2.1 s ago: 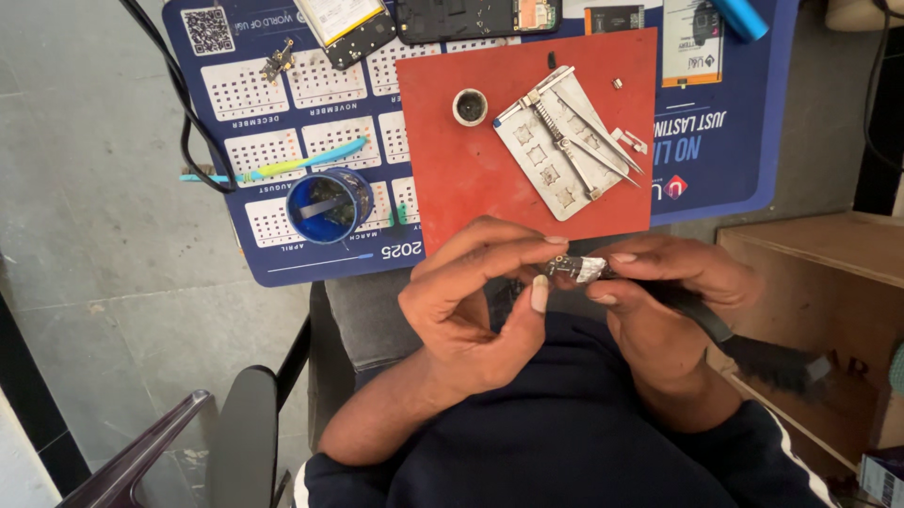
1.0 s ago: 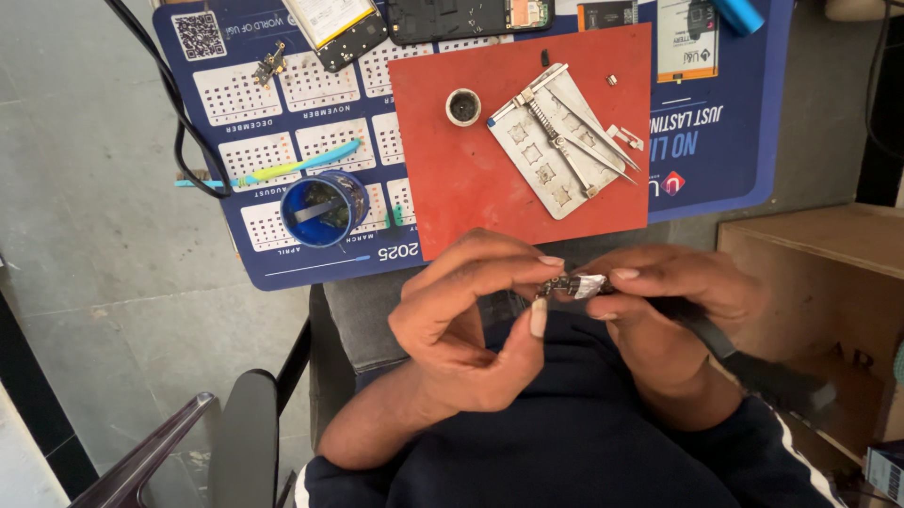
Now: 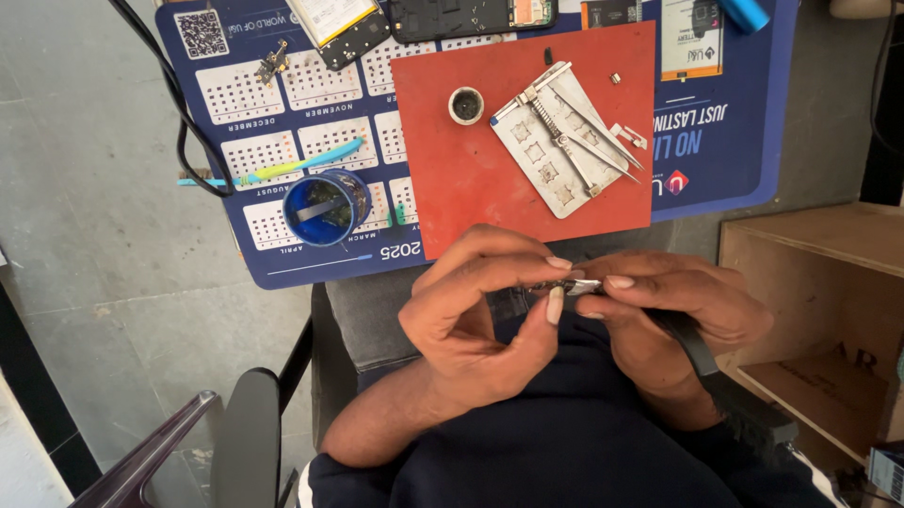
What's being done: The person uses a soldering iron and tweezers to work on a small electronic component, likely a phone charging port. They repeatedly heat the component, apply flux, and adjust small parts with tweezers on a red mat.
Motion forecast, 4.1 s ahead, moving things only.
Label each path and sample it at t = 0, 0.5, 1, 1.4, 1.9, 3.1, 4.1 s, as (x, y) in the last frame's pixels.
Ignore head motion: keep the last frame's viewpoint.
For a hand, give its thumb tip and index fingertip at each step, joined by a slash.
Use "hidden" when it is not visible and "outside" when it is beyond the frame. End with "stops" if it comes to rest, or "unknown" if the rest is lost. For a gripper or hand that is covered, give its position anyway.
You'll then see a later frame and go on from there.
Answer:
small circuit board with white label: (571, 286) (573, 283) (571, 280) (570, 278) (567, 276) (517, 220) (486, 219)
black cleaning brush: (710, 375) (713, 372) (711, 368) (711, 367) (705, 362) (647, 271) (569, 200)
left hand: (558, 296)/(555, 266) (545, 290)/(552, 256) (543, 291)/(551, 253) (541, 290)/(554, 250) (533, 290)/(550, 251) (524, 227)/(536, 196) (474, 228)/(478, 227)
right hand: (585, 300)/(606, 279) (587, 296)/(611, 278) (582, 293)/(610, 274) (582, 290)/(607, 274) (580, 288)/(603, 275) (547, 253)/(556, 210) (524, 221)/(514, 206)

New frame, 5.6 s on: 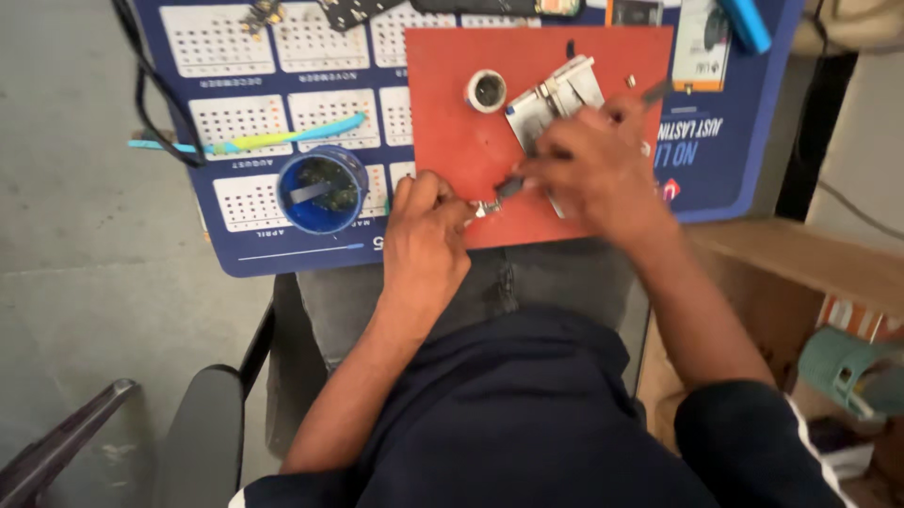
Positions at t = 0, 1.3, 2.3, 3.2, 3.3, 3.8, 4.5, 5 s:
small circuit board with white label: (484, 209) (476, 196) (456, 180) (489, 178) (507, 185) (556, 157) (636, 254) (662, 313)
black cleaning brush: (579, 141) (565, 162) (541, 201) (711, 130) (697, 137) stops
left hand: (454, 221)/(472, 210) (456, 204)/(465, 201) (453, 170)/(453, 166) (488, 184)/(493, 158) (501, 186)/(503, 146) (542, 210)/(529, 161) (599, 275)/(611, 246) (632, 339)/(643, 309)
right hand: (530, 198)/(504, 196) (507, 197)/(504, 192) (481, 191)/(473, 182) (567, 142)/(571, 113) (519, 198)/(514, 145) (568, 161)/(586, 135) (632, 255)/(657, 227) (653, 312)/(681, 280)

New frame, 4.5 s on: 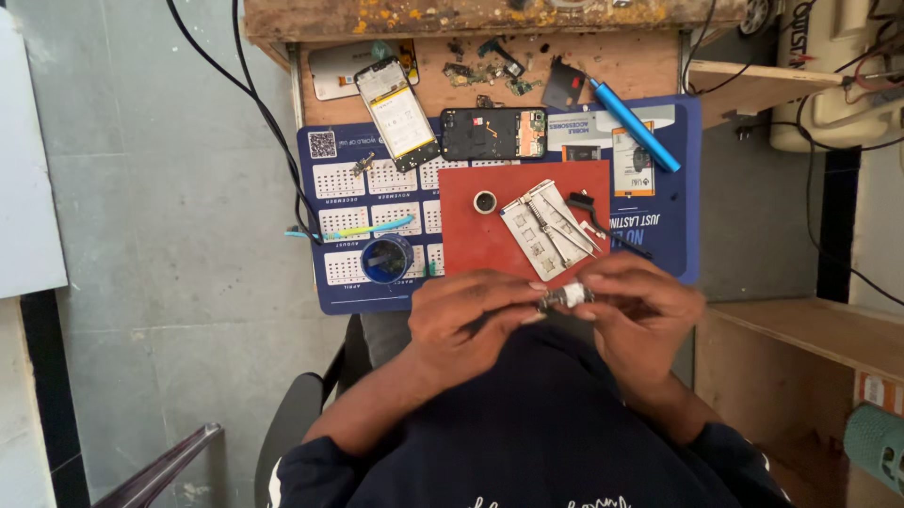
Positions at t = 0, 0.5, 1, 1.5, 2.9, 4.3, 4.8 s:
small circuit board with white label: (565, 296) (575, 330) (574, 337) (569, 336) (554, 303) (552, 304) (545, 320)
left hand: (536, 306)/(535, 286) (547, 339)/(546, 318) (549, 349)/(541, 319) (551, 337)/(539, 315) (535, 308)/(535, 291) (539, 319)/(533, 301) (523, 341)/(524, 319)
right hand: (575, 301)/(585, 282) (584, 336)/(598, 314) (588, 347)/(598, 321) (573, 350)/(592, 326) (574, 296)/(578, 297) (568, 282)/(568, 295) (555, 299)/(561, 311)

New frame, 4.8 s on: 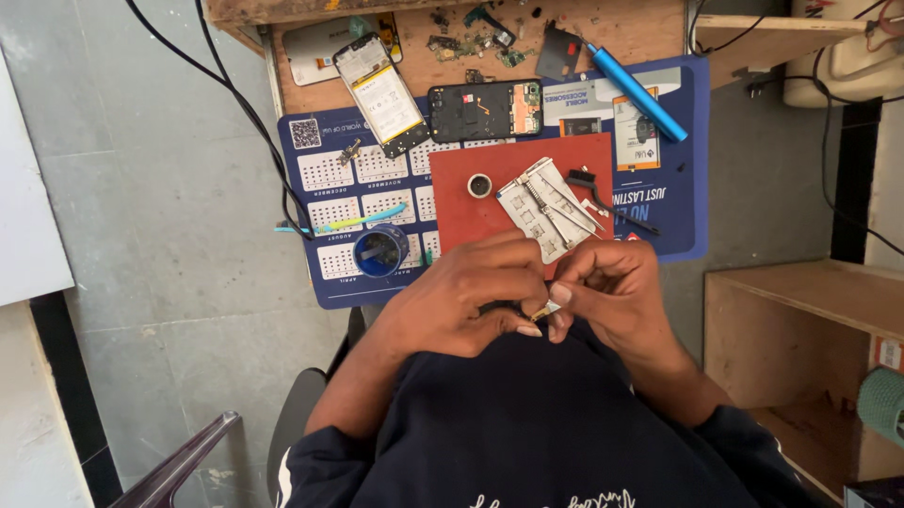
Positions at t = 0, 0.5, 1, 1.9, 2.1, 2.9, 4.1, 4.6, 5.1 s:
small circuit board with white label: (547, 308) (521, 274) (512, 252) (531, 244) (522, 243) (498, 249) (512, 273) (513, 269) (493, 259)
black cleaning brush: (607, 206) (607, 206) (613, 199) (567, 266) (581, 261) (563, 290) (565, 273) (553, 284) (574, 209)
left hand: (525, 331)/(524, 309) (515, 290)/(521, 256) (514, 262)/(528, 231) (520, 262)/(538, 227) (520, 257)/(540, 226) (497, 259)/(510, 225) (512, 280)/(529, 252) (507, 278)/(521, 255) (490, 270)/(506, 240)
right hand: (557, 284)/(563, 296) (540, 276)/(536, 280) (606, 199)/(616, 189) (595, 254)/(575, 249) (583, 257)/(569, 252) (563, 291)/(552, 277) (572, 276)/(553, 265) (553, 288)/(542, 277) (562, 216)/(559, 199)

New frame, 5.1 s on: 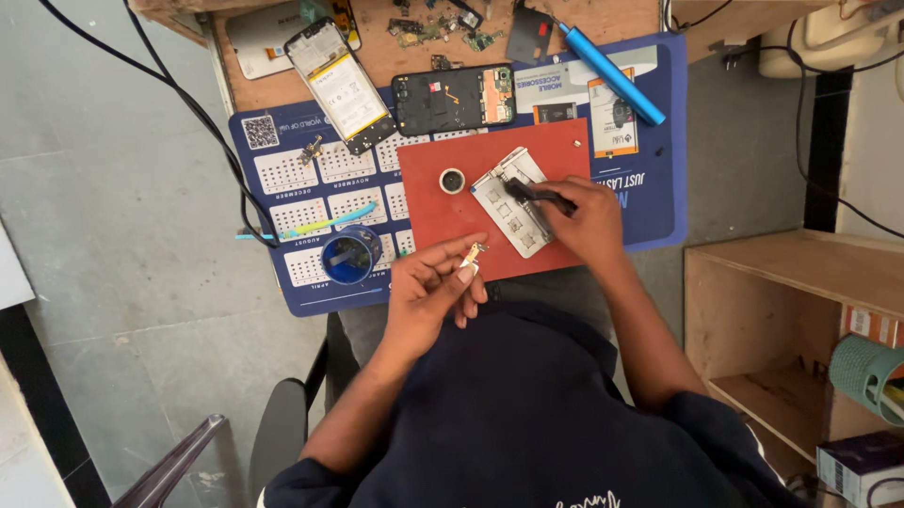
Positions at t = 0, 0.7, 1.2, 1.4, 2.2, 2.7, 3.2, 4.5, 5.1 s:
small circuit board with white label: (472, 255) (480, 259) (491, 260) (493, 265) (496, 283) (523, 289) (530, 310) (537, 328) (464, 247)
black cleaning brush: (552, 199) (582, 227) (548, 265) (570, 263) (621, 212) (588, 266) (595, 288) (618, 330) (608, 188)
left hand: (469, 267)/(484, 235) (476, 270)/(492, 239) (492, 275)/(508, 245) (489, 281)/(504, 245) (480, 292)/(509, 263) (505, 297)/(524, 269) (526, 319)/(529, 292) (528, 337)/(539, 298) (459, 248)/(471, 234)
right hand: (542, 204)/(537, 186) (574, 224)/(562, 208) (564, 254)/(543, 254) (566, 257)/(553, 249) (625, 214)/(611, 206) (576, 287)/(571, 260) (551, 309)/(556, 292) (556, 343)/(569, 325) (625, 208)/(613, 178)

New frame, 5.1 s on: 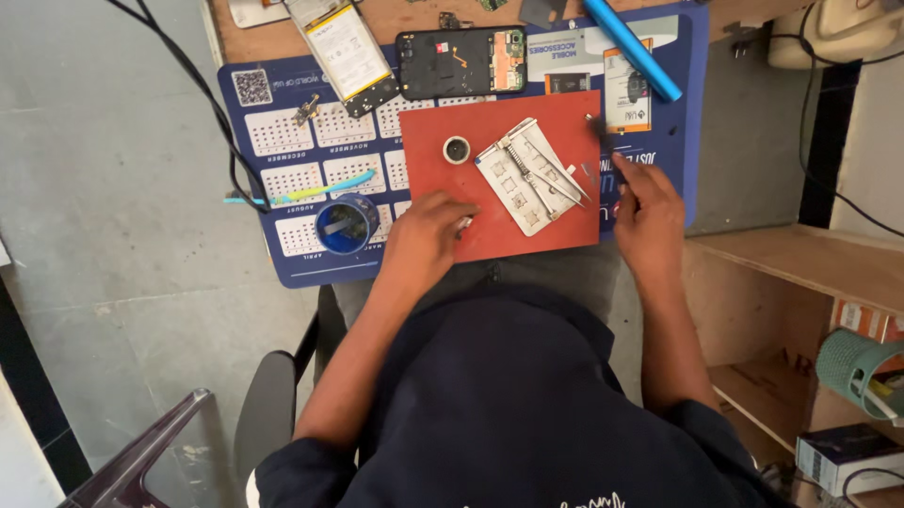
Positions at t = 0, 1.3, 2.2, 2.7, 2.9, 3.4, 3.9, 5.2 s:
small circuit board with white label: (463, 223) (473, 206) (478, 205) (472, 209) stops
silver tweezers: (557, 189) (555, 182) (603, 198) (560, 195) (564, 214) (530, 225) (356, 213) (537, 241)
left hand: (458, 224)/(472, 209) (457, 216)/(463, 189) (484, 212)/(473, 200) (495, 250)/(483, 223) (481, 244)/(474, 228) (498, 260)/(494, 255) (456, 269)/(453, 262) (463, 242)/(457, 243)
right hand: (630, 190)/(619, 158) (578, 180)/(577, 168) (576, 200)/(601, 180) (545, 208)/(576, 191) (549, 222)/(572, 209) (552, 217)/(563, 208) (399, 205)/(396, 197) (557, 241)/(572, 238)

